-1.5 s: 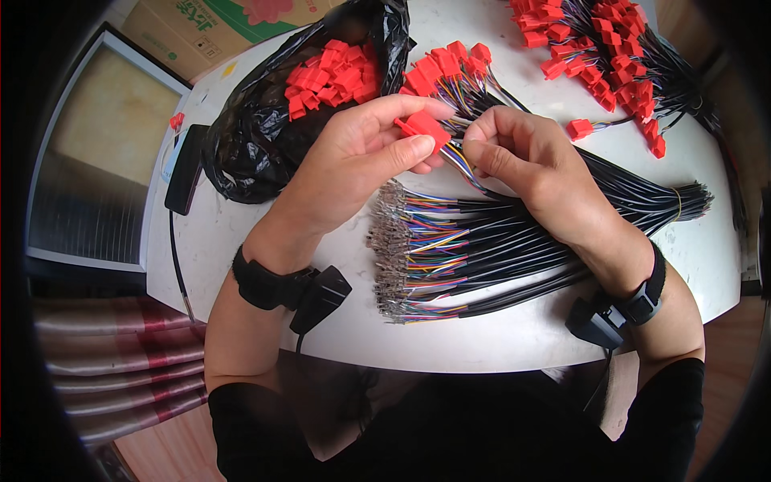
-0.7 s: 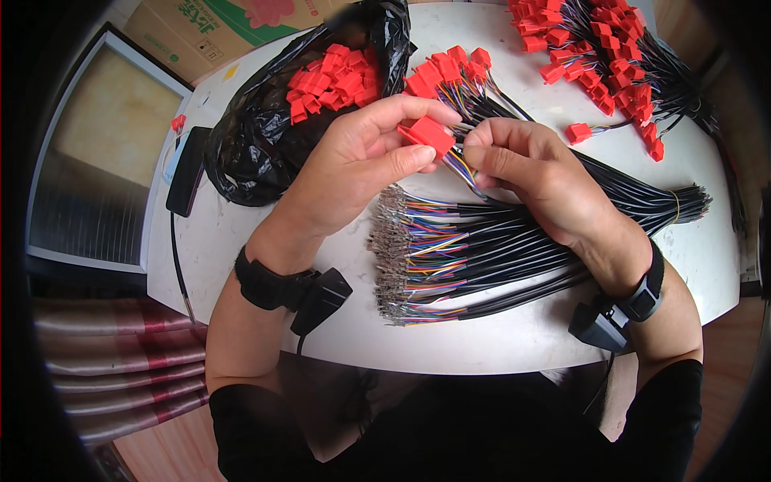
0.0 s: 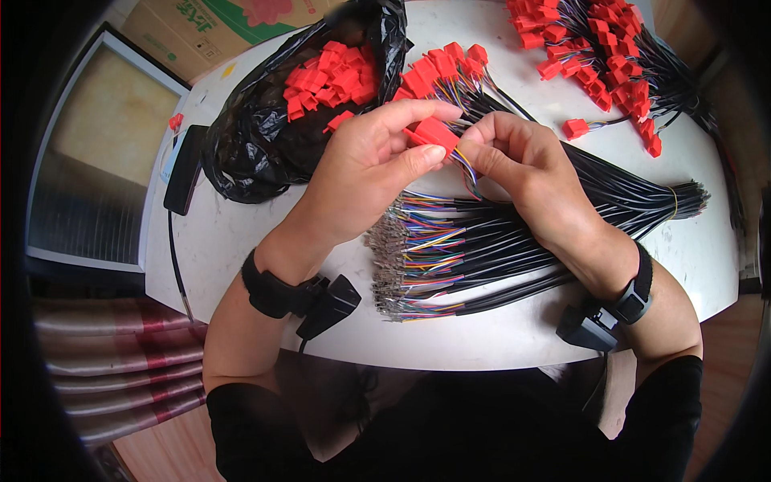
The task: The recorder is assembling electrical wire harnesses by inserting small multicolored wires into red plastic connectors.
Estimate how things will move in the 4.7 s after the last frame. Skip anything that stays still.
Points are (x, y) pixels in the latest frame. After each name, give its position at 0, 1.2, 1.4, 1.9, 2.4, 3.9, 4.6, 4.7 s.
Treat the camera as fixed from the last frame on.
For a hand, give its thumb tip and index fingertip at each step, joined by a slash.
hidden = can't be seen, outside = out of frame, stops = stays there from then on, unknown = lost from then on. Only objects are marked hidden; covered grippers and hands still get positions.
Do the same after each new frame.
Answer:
black cable with red connector: (435, 136) (396, 133) (396, 133) (397, 132) (397, 132) (397, 132) hidden hidden
black cable with multicolored wires: hidden hidden hidden hidden hidden (460, 189) (451, 157) (453, 155)
left hand: (444, 152)/(454, 114) (393, 102)/(394, 66) (412, 128)/(420, 115) (456, 226)/(450, 208) (452, 237)/(454, 204) (426, 178)/(428, 170) (421, 139)/(417, 154) (422, 142)/(418, 151)
right hand: (465, 144)/(464, 157) (481, 113)/(473, 128) (485, 113)/(479, 127) (503, 142)/(484, 153) (424, 274)/(429, 267) (483, 205)/(484, 191) (467, 164)/(476, 158) (467, 163)/(472, 154)

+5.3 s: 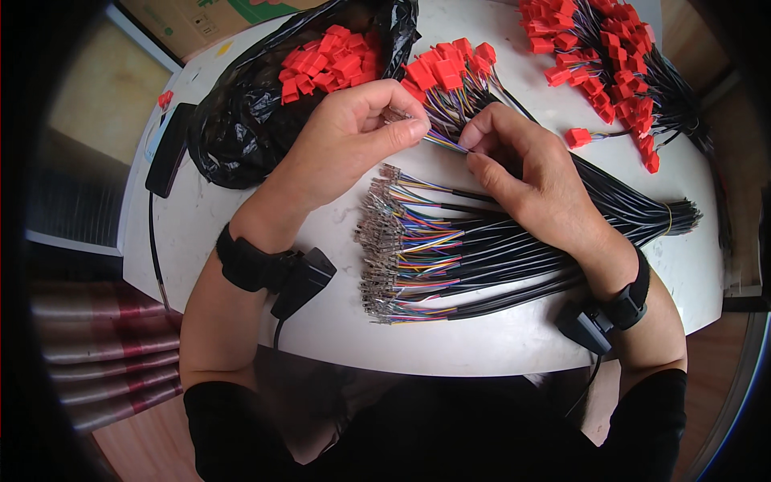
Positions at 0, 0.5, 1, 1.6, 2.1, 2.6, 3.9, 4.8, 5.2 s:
black cable with multicolored wires: (465, 149) (459, 161) (458, 165) (458, 181) (458, 178) (458, 184) (455, 177) stops
left hand: (423, 128)/(423, 127) (417, 152)/(425, 142) (423, 159)/(428, 152) (422, 178)/(427, 169) (429, 175)/(434, 164) (424, 185)/(427, 173) (415, 169)/(420, 158) stops
right hand: (479, 163)/(478, 150) (476, 170)/(474, 159) (477, 173)/(473, 162) (480, 182)/(466, 161) (477, 181)/(463, 159) (475, 182)/(461, 162) (472, 183)/(468, 181) stops

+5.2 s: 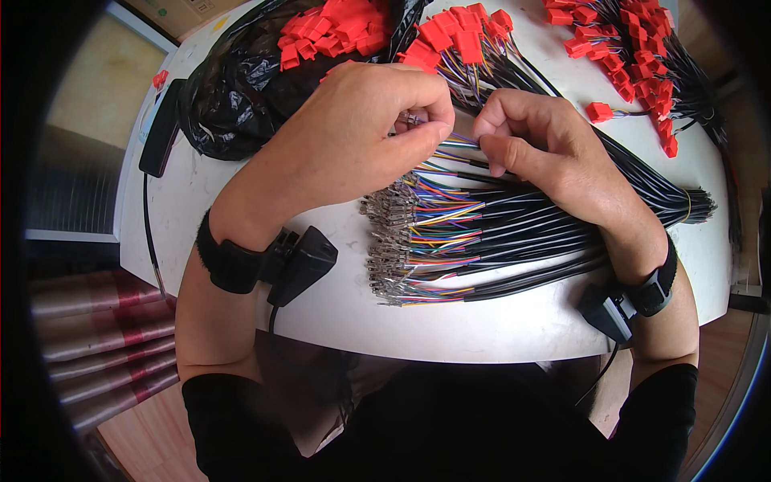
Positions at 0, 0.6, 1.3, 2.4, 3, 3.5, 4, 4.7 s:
black cable with multicolored wires: (475, 145) (475, 146) (478, 145) (497, 154) (499, 163) (500, 143) (495, 153) (493, 141)
left hand: (426, 132)/(428, 123) (422, 145)/(423, 134) (434, 125)/(448, 108) (442, 118)/(449, 96) (451, 120)/(464, 104) (453, 112)/(452, 103) (456, 94)/(451, 103) (452, 125)/(439, 112)
right hand: (490, 147)/(487, 148) (490, 146)/(487, 148) (485, 139)/(478, 122) (495, 117)/(484, 117) (490, 127)/(478, 131) (499, 95)/(493, 96) (486, 107)/(485, 115) (478, 142)/(489, 137)

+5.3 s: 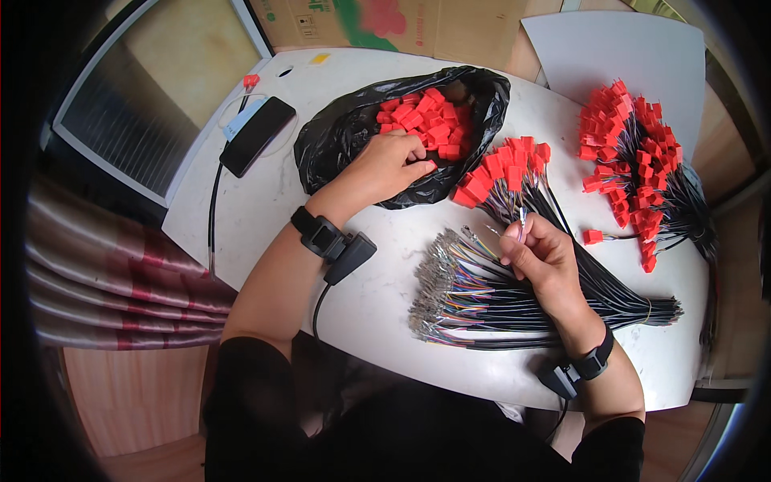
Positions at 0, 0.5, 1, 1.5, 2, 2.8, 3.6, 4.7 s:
black cable with multicolored wires: (513, 255) (512, 257) (511, 254) (508, 258) (511, 258) (503, 266) (499, 268) (506, 266)
red plastic connector: (436, 166) (446, 164) (475, 194) (468, 189) (476, 210) (478, 226) (477, 237) (477, 230)
left hand: (428, 165)/(420, 158) (448, 179)/(451, 156) (465, 207)/(480, 187) (454, 200)/(467, 177) (471, 222)/(476, 202) (466, 231)/(485, 219) (465, 246)/(484, 233) (465, 237)/(482, 220)
right hand: (506, 243)/(508, 245) (506, 241)/(508, 245) (509, 240)/(513, 242) (506, 245)/(509, 247) (513, 239)/(516, 244) (503, 249)/(508, 254) (492, 261)/(494, 265) (501, 243)/(509, 261)

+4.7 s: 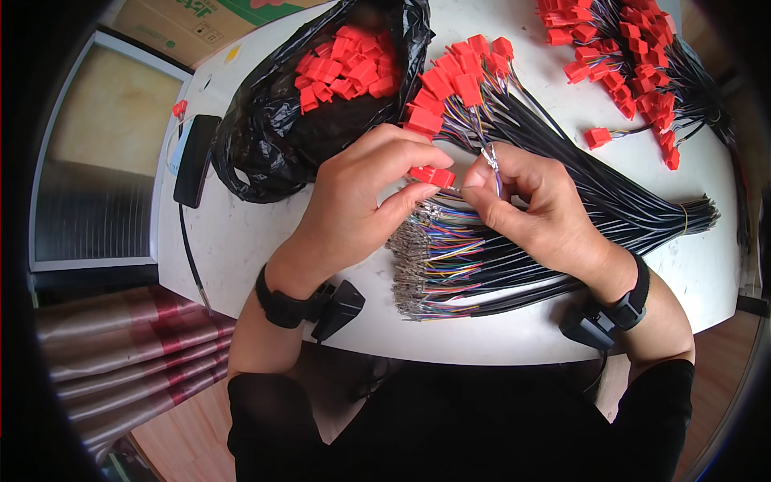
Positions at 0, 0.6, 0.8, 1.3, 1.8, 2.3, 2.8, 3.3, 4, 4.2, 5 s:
left hand: (426, 187)/(439, 159) (418, 188)/(439, 163) (415, 185)/(432, 160) (420, 183)/(436, 169) (416, 182)/(438, 163) (416, 183)/(446, 163) (415, 188)/(450, 159) (422, 181)/(446, 161) (413, 178)/(448, 165) (420, 182)/(450, 165) (429, 184)/(447, 161)
right hand: (472, 183)/(492, 200) (473, 185)/(496, 195) (475, 181)/(498, 194) (474, 198)/(488, 194) (476, 188)/(490, 196) (483, 186)/(482, 191) (487, 181)/(483, 190) (487, 189)/(483, 194) (480, 186)/(481, 191) (479, 186)/(481, 192) (475, 181)/(474, 186)

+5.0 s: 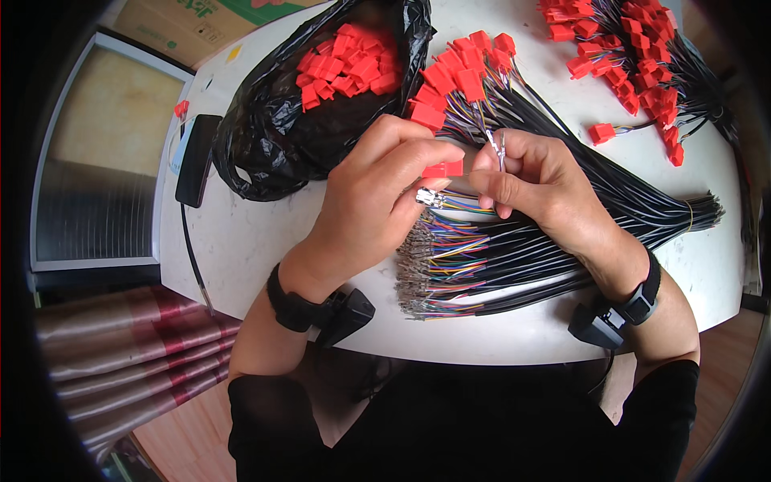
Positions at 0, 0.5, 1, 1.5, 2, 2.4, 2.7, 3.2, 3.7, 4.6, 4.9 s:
red plastic connector: (442, 169) (438, 167) (449, 190) (445, 184) (446, 169) (439, 159) (437, 162) (432, 160) (438, 170) (440, 175) (416, 164)
left hand: (431, 180)/(450, 156) (416, 174)/(446, 155) (453, 174)/(465, 156) (439, 166)/(444, 159) (436, 160)/(441, 144) (442, 171)/(447, 144) (437, 175)/(443, 147) (427, 179)/(426, 147) (432, 187)/(432, 160) (446, 190)/(450, 166) (442, 175)/(441, 160)
right hand: (478, 176)/(477, 182) (474, 166)/(470, 172) (467, 196)/(474, 199) (481, 161)/(482, 176) (485, 163)/(487, 169) (489, 158)/(497, 160) (490, 165)/(502, 169) (497, 183)/(502, 186) (491, 185)/(499, 190) (469, 184)/(482, 194) (470, 182)/(478, 193)

